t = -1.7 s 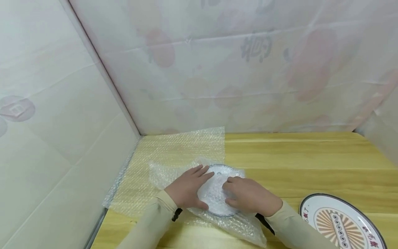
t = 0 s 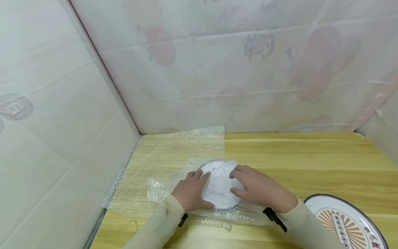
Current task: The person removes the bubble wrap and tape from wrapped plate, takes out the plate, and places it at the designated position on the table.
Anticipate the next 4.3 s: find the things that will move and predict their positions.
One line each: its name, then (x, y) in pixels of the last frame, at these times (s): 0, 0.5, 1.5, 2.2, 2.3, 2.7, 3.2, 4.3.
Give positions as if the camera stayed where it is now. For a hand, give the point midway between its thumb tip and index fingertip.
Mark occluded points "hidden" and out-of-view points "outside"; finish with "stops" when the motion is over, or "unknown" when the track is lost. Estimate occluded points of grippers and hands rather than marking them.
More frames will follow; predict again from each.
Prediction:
left hand: (218, 192) (218, 191) (213, 180) (213, 190) (214, 191) (215, 193) stops
right hand: (235, 189) (222, 220) (224, 215) (227, 210) (227, 210) (226, 205) (233, 197) (260, 176)

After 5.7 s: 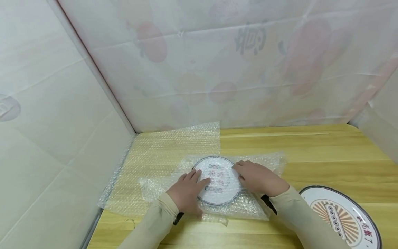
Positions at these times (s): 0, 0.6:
left hand: (212, 199) (207, 190)

